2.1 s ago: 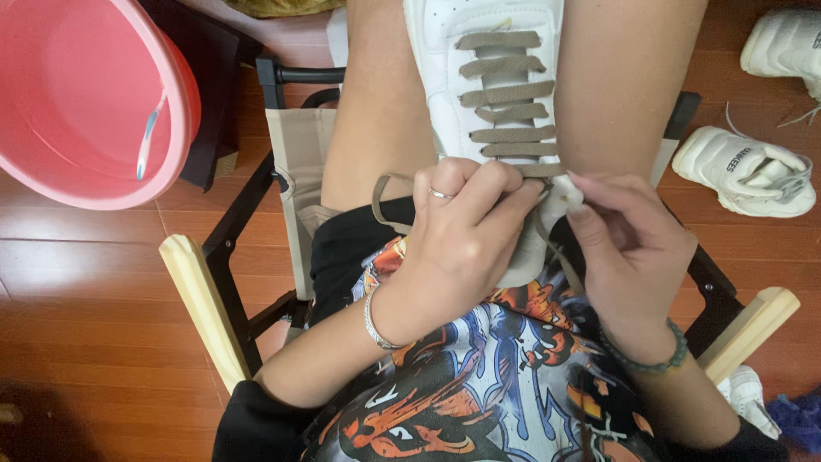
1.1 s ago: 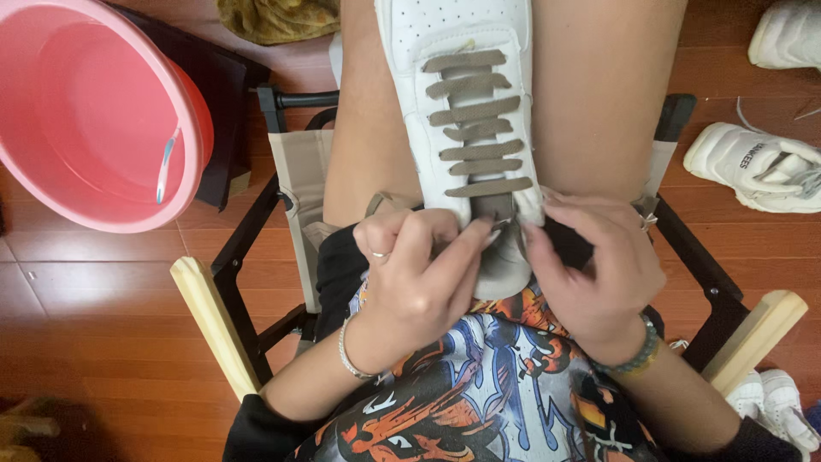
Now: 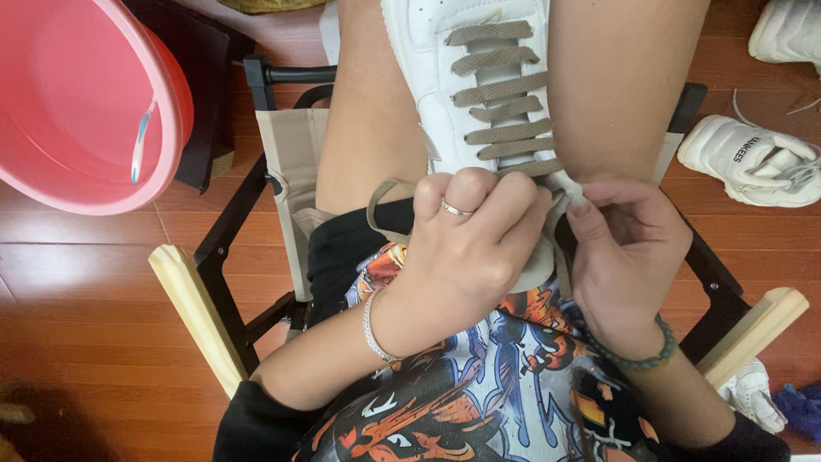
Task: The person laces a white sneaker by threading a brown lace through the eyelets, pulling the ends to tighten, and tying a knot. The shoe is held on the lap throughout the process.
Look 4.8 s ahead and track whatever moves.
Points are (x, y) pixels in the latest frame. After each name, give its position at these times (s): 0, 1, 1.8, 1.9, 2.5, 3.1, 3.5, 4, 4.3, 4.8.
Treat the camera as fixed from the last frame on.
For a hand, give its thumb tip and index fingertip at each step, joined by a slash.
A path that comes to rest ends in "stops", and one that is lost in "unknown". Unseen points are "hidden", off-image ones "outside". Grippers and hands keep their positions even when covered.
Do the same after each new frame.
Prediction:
white sneaker with perforated toe: (490, 105) (478, 110) (478, 106) (474, 107) (483, 100) (478, 100) (490, 97) (488, 107) stops
brown shoelace: (503, 109) (487, 122) (480, 122) (477, 124) (491, 107) (497, 103) (507, 97) (503, 107) (503, 112) (505, 114)
left hand: (522, 240)/(533, 203) (517, 233)/(530, 199) (504, 247)/(523, 203) (503, 255)/(516, 210) (512, 239)/(534, 185) (526, 236)/(550, 179) (525, 234)/(544, 180) (537, 221)/(559, 185) (538, 201)/(566, 171) (539, 193)/(566, 170)
right hand: (577, 204)/(592, 199) (552, 214)/(567, 210) (544, 219)/(563, 221) (546, 221)/(560, 222) (559, 203)/(582, 180) (571, 185)/(576, 174) (578, 179)/(591, 168) (579, 168)/(575, 180) (587, 163)/(577, 185) (579, 168)/(576, 179)

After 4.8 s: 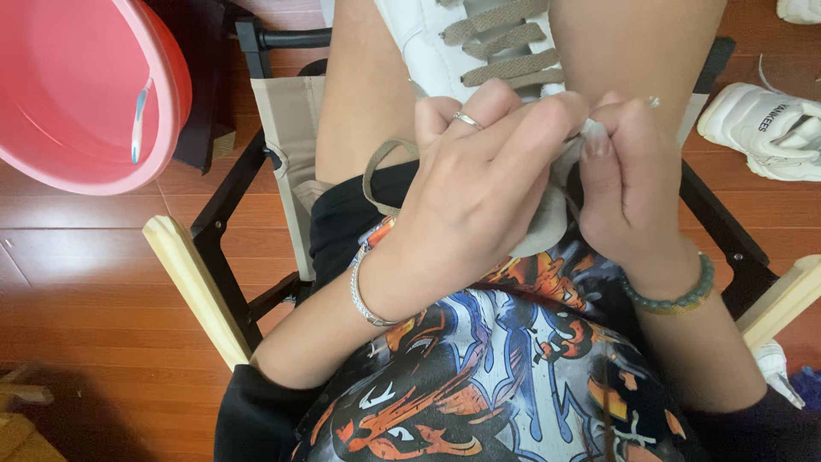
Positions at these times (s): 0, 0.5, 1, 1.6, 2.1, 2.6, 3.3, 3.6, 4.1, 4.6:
white sneaker with perforated toe: (490, 54) (489, 54) (497, 52) (517, 12) (520, 8) (513, 14) (489, 50) (492, 56) (492, 79) (494, 72)
brown shoelace: (505, 58) (508, 57) (509, 54) (493, 13) (482, 27) (474, 32) (479, 53) (488, 50) (488, 78) (492, 53)
left hand: (545, 152)/(576, 119) (534, 167)/(580, 100) (537, 166)/(577, 119) (550, 159)/(578, 120) (524, 177)/(558, 141) (523, 183)/(550, 147) (535, 190)/(568, 132) (565, 197)/(600, 126) (580, 216)/(599, 198) (542, 161)/(584, 116)
right hand: (591, 127)/(588, 141) (584, 140)/(599, 142) (571, 151)/(587, 149) (557, 178)/(575, 159) (541, 200)/(570, 169) (562, 182)/(587, 146) (634, 158)/(658, 149) (614, 269)/(644, 237) (571, 212)/(573, 142) (596, 169)/(587, 174)

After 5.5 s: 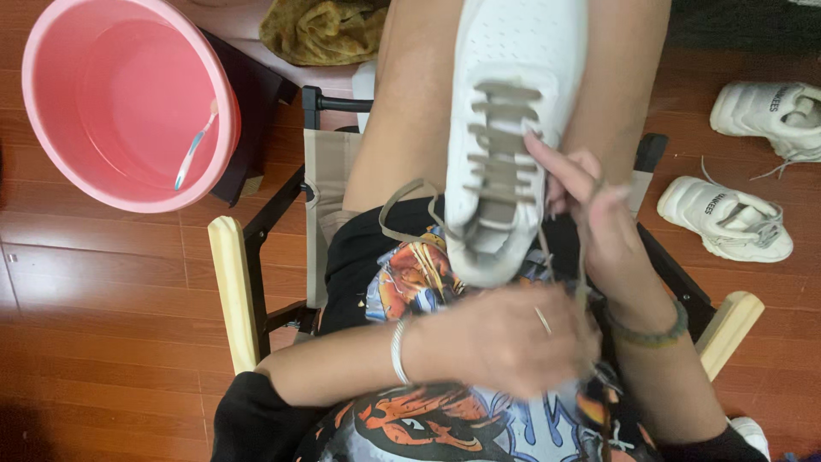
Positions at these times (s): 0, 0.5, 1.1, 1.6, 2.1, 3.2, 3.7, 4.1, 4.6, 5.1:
white sneaker with perforated toe: (508, 135) (515, 118) stops
brown shoelace: (503, 144) (513, 131) (526, 128) (523, 129) (525, 131) (519, 128) (519, 132) (522, 127) stops
left hand: (553, 351)/(580, 326) (484, 326)/(515, 293) (443, 237)/(446, 200) (476, 313)/(464, 290) (451, 304)/(456, 279) (484, 337)/(505, 303) (494, 217)/(480, 169) (471, 202)/(477, 172) (475, 210)/(481, 180) (474, 215)/(471, 185)
right hand: (606, 185)/(535, 142) (560, 211)/(557, 147) (514, 240)/(505, 223) (545, 301)/(575, 278) (605, 253)/(600, 235) (513, 323)/(516, 294) (542, 224)/(546, 216) (517, 216)/(522, 202) (504, 212)/(514, 202) (510, 212)/(511, 201)

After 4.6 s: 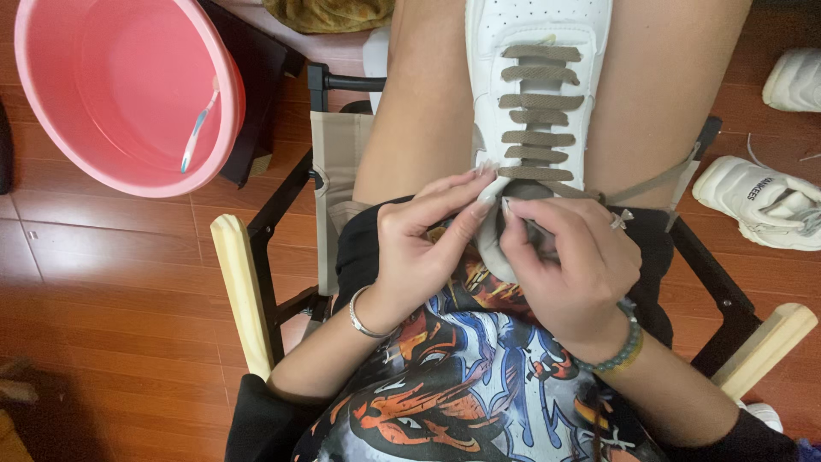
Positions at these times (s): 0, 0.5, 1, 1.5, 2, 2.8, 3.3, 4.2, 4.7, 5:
left hand: (480, 209)/(486, 176) (478, 215)/(474, 182) (488, 224)/(478, 194) (496, 221)/(481, 193) (478, 209)/(481, 181) (477, 214)/(483, 188) (491, 224)/(493, 185) (483, 213)/(487, 180) stops
right hand: (511, 213)/(522, 204) (517, 213)/(519, 203) (536, 222)/(548, 210) (538, 222)/(551, 211) (514, 214)/(527, 188) (516, 213)/(525, 204) (539, 192)/(527, 188) (534, 204)/(514, 195) (534, 216)/(515, 201) (528, 217)/(511, 201)

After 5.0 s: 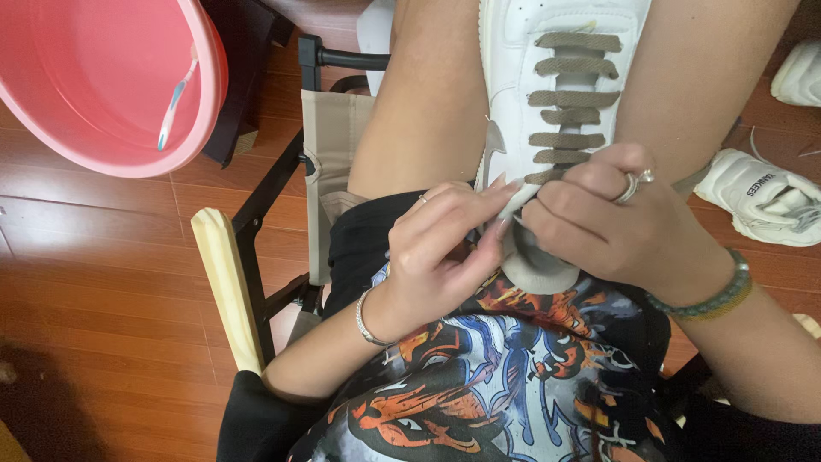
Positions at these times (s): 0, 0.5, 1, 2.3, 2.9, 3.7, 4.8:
left hand: (501, 220)/(507, 186) (512, 230)/(519, 193) (514, 230)/(518, 185) (491, 210)/(502, 184) (496, 222)/(511, 186) (498, 212)/(506, 181) (493, 201)/(504, 176)
right hand: (547, 223)/(531, 206) (543, 200)/(545, 199) (535, 195)/(540, 196) (536, 210)/(519, 198) (536, 208)/(529, 202) (533, 197)/(535, 187) (517, 207)/(531, 199)

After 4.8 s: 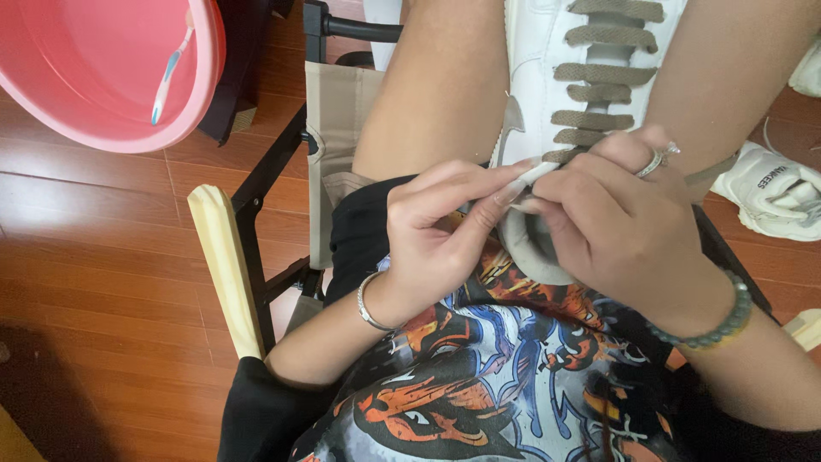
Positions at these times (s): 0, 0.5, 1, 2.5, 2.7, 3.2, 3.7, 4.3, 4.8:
brown shoelace: (598, 94) (599, 95) (598, 95) (651, 94) (591, 102) (588, 99) (598, 101) (577, 99) (572, 96)
left hand: (506, 190)/(519, 163) (505, 195)/(519, 169) (509, 195)/(525, 171) (360, 327)/(401, 296) (450, 259)/(490, 209) (482, 190)/(591, 116) (529, 218)/(564, 148) (446, 174)/(485, 200) (464, 193)/(488, 178)
right hand: (531, 196)/(548, 188) (523, 188)/(562, 186) (533, 188)/(578, 179) (519, 220)/(520, 190) (519, 250)/(508, 228) outside outside (617, 185)/(634, 175) (683, 223)/(681, 232)

